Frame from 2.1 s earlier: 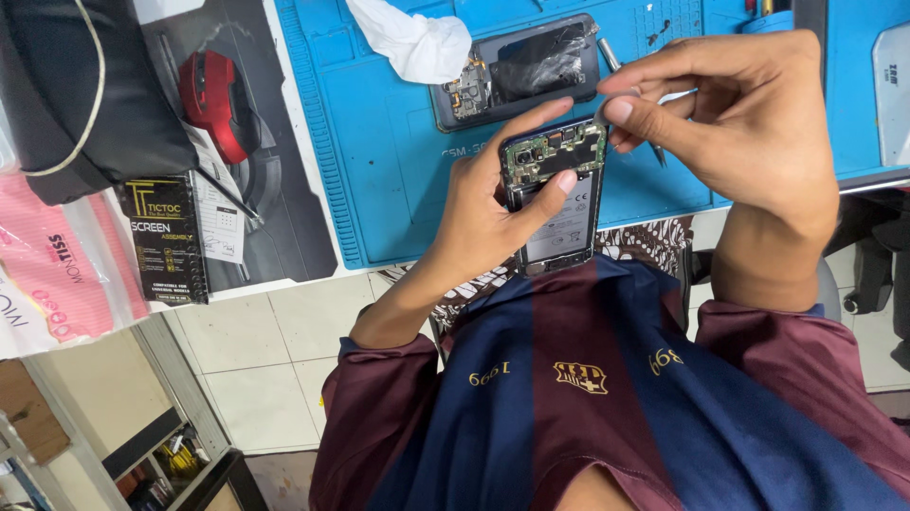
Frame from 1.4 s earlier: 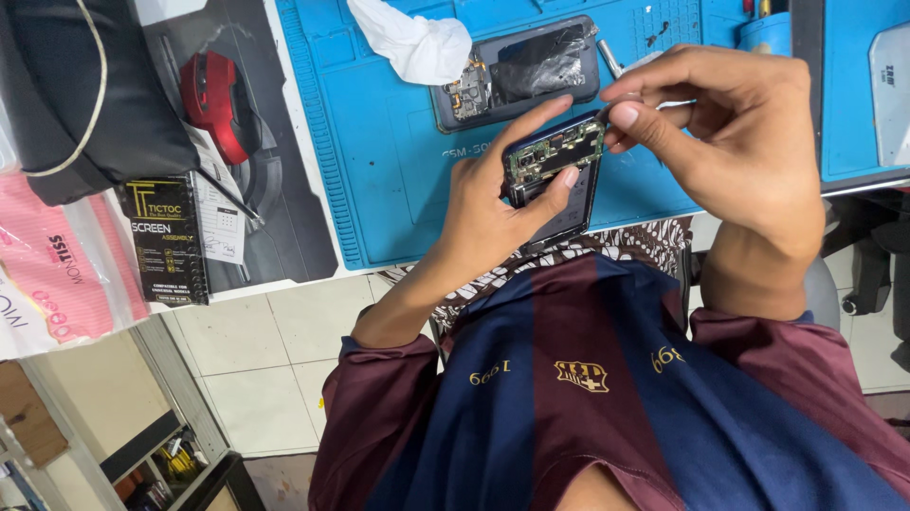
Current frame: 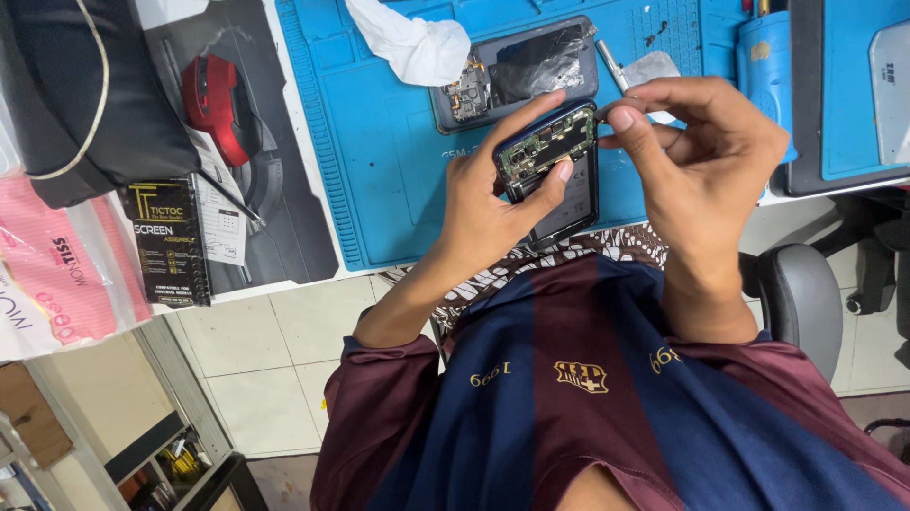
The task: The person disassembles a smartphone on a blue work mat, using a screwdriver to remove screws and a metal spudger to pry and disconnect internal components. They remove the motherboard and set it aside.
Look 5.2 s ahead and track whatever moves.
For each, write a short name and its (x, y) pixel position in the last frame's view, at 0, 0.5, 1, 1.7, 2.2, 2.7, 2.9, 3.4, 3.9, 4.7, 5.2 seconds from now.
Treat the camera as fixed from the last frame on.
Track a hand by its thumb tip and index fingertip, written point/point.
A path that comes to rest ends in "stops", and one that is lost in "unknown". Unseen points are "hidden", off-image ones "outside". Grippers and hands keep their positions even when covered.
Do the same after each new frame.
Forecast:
opened blue smartphone with green motherboard: (552, 176) (551, 172) (547, 162) (547, 161) (544, 158) (548, 166) stops
small round metal pry pick: (604, 112) (596, 106) (595, 87) (584, 99) (576, 89) (584, 91) (582, 98) (578, 106) hidden hidden hidden
left hand: (569, 169)/(554, 92) (566, 162)/(546, 95) (558, 152)/(539, 84) (561, 153)/(537, 85) (559, 149)/(533, 91) (564, 155)/(542, 91) (564, 158)/(543, 93) (564, 164)/(543, 99) (557, 157)/(538, 98) stops
right hand: (619, 106)/(636, 90) (601, 103)/(621, 98) (599, 84)/(614, 75) (579, 98)/(607, 105) (583, 92)/(603, 86) (582, 90)/(605, 93) (579, 93)/(603, 96) (575, 104)/(590, 110) (579, 81)/(581, 84) (598, 80)/(587, 85) (589, 90)/(588, 90)

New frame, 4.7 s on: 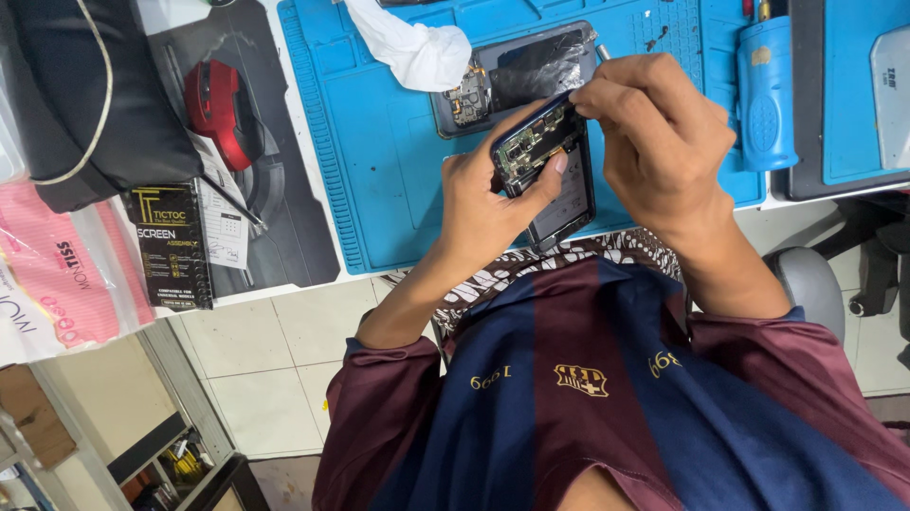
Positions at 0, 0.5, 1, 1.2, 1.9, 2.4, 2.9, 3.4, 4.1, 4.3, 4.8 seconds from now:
opened blue smartphone with green motherboard: (547, 172) (549, 169) (550, 169) (552, 171) (551, 173) (553, 173) (553, 175) (554, 174) (557, 180) (556, 185) (552, 196)
small round metal pry pick: hidden hidden (589, 98) (595, 99) hidden hidden hidden hidden hidden hidden (569, 119)
left hand: (564, 161)/(546, 100) (564, 158)/(543, 101) (568, 160)/(552, 101) (569, 164)/(555, 103) (572, 166)/(555, 99) (573, 167)/(556, 98) (574, 168)/(560, 99) (574, 167)/(561, 99) (576, 169)/(561, 98) (574, 175)/(557, 101) (572, 179)/(552, 104)
right hand: (599, 82)/(588, 87) (590, 92)/(589, 92) (601, 85)/(599, 82) (608, 84)/(602, 80) (606, 96)/(588, 92) (587, 119)/(596, 96) (588, 130)/(605, 103) (592, 124)/(604, 107) (599, 118)/(608, 95) (603, 107)/(614, 97) (582, 127)/(579, 120)

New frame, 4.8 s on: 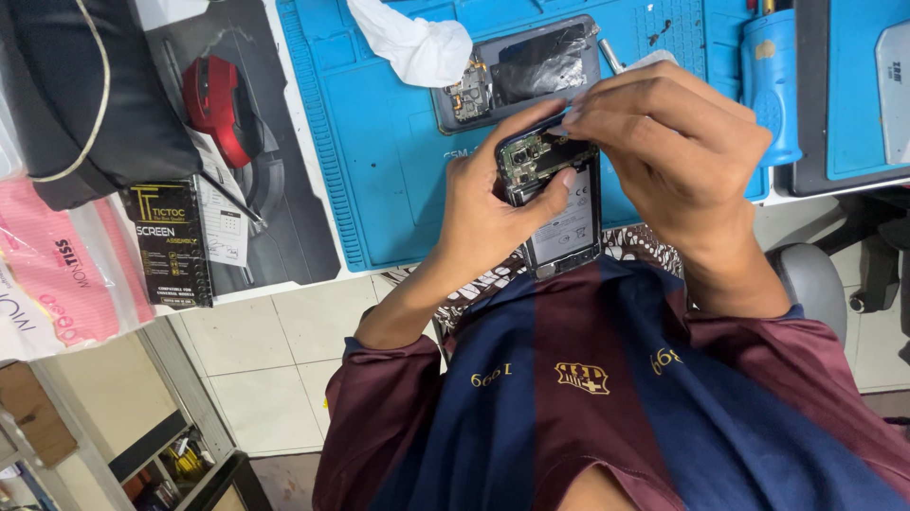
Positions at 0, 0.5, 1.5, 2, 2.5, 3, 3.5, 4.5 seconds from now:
opened blue smartphone with green motherboard: (553, 194) (553, 198) (557, 211) (558, 205) (556, 213) (557, 224) (558, 211) (547, 183)
small round metal pry pick: (572, 116) (565, 119) (565, 123) (564, 125) (586, 105) (609, 83) (633, 60) (605, 112)
left hand: (573, 177)/(554, 101) (571, 178)/(555, 103) (578, 190)/(561, 130) (578, 189)/(558, 126) (577, 194)/(563, 132) (583, 205)/(566, 165) (577, 196)/(572, 116) (564, 173)/(548, 97)
right hand: (584, 125)/(582, 117) (585, 131)/(574, 118) (585, 125)/(562, 114) (584, 115)/(565, 99) (569, 140)/(543, 134) (588, 156)/(539, 148) (644, 44)/(642, 29) (614, 111)/(616, 97)

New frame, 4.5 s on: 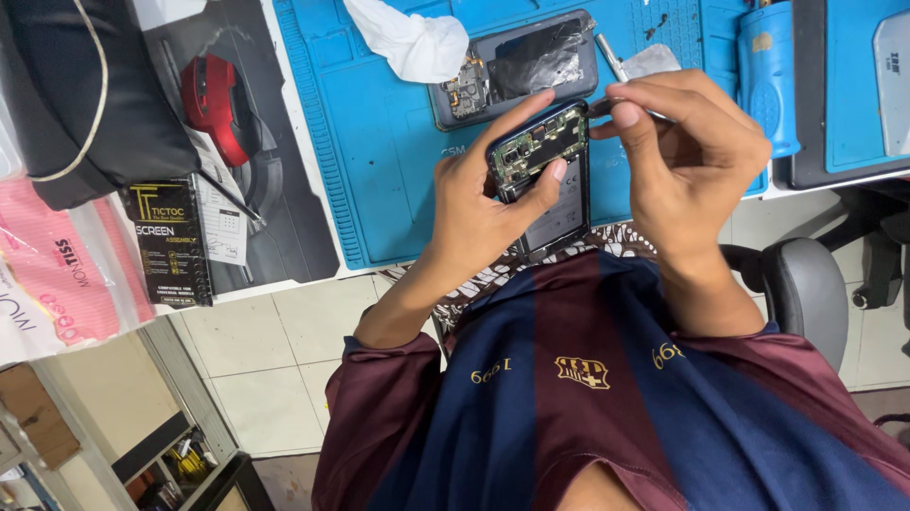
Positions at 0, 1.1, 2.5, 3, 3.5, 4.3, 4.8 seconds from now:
opened blue smartphone with green motherboard: (545, 179) (547, 188) (556, 192) (547, 147) (545, 147) (546, 154) (540, 158)
small round metal pry pick: (601, 106) (600, 102) (588, 104) (538, 61) (546, 62) (556, 62) (560, 57)
left hand: (562, 168)/(544, 92) (568, 176)/(554, 99) (574, 171)/(576, 118) (541, 122)/(513, 75) (544, 123)/(520, 79) (538, 139)/(528, 94) (535, 145)/(515, 99)
right hand: (611, 105)/(612, 91) (609, 92)/(607, 75) (599, 92)/(590, 82) (551, 54)/(551, 47) (558, 52)/(558, 52) (564, 46)/(563, 56) (576, 54)/(574, 22)

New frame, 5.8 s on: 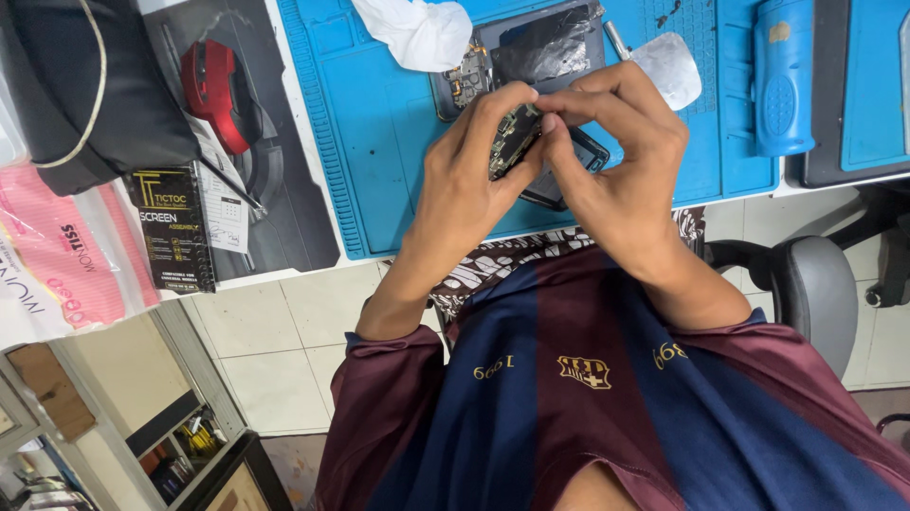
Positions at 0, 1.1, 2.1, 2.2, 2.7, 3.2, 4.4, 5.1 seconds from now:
left hand: (549, 138)/(526, 92) (553, 149)/(533, 94) (555, 149)/(532, 84) (555, 150)/(532, 82) (537, 145)/(525, 74) (544, 137)/(530, 104) (553, 143)/(535, 118) (555, 145)/(543, 124)
right hand: (550, 119)/(547, 104) (540, 115)/(553, 107) (549, 105)/(561, 103) (551, 103)/(563, 100) (568, 96)/(581, 93) (579, 88)/(591, 89) (570, 104)/(587, 94) (573, 119)/(595, 96)

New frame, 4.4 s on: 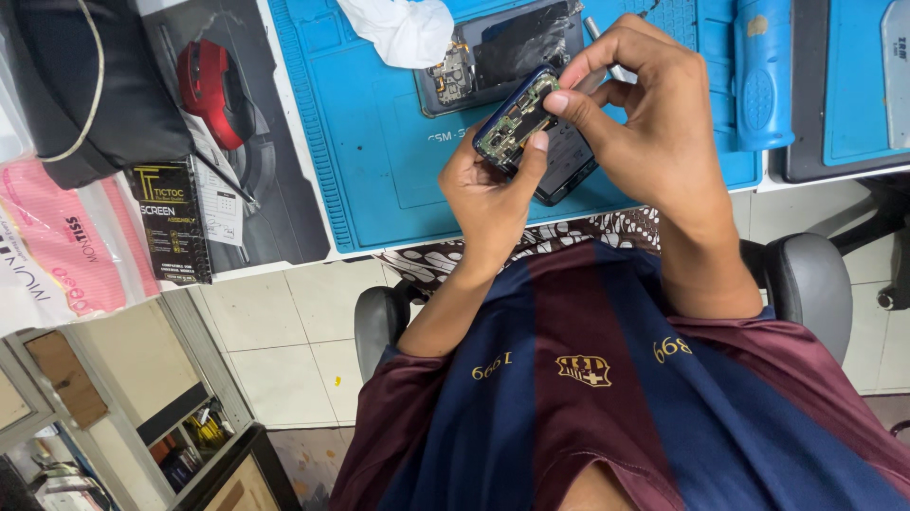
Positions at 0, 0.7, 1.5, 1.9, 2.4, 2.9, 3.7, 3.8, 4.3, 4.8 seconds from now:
left hand: (540, 137)/(522, 113) (542, 139)/(530, 119) (543, 137)/(533, 117) (543, 134)/(536, 119) (535, 142)/(529, 129) (526, 147)/(526, 147) (518, 150)/(532, 151) (520, 147)/(533, 144) stops
right hand: (553, 97)/(570, 87) (556, 112)/(576, 89) (570, 92)/(584, 95) (571, 87)/(583, 87) (540, 139)/(561, 101) (509, 154)/(520, 137) (496, 174)/(516, 152) (494, 175)/(514, 154) (492, 181)/(509, 166) (493, 181)/(509, 163)

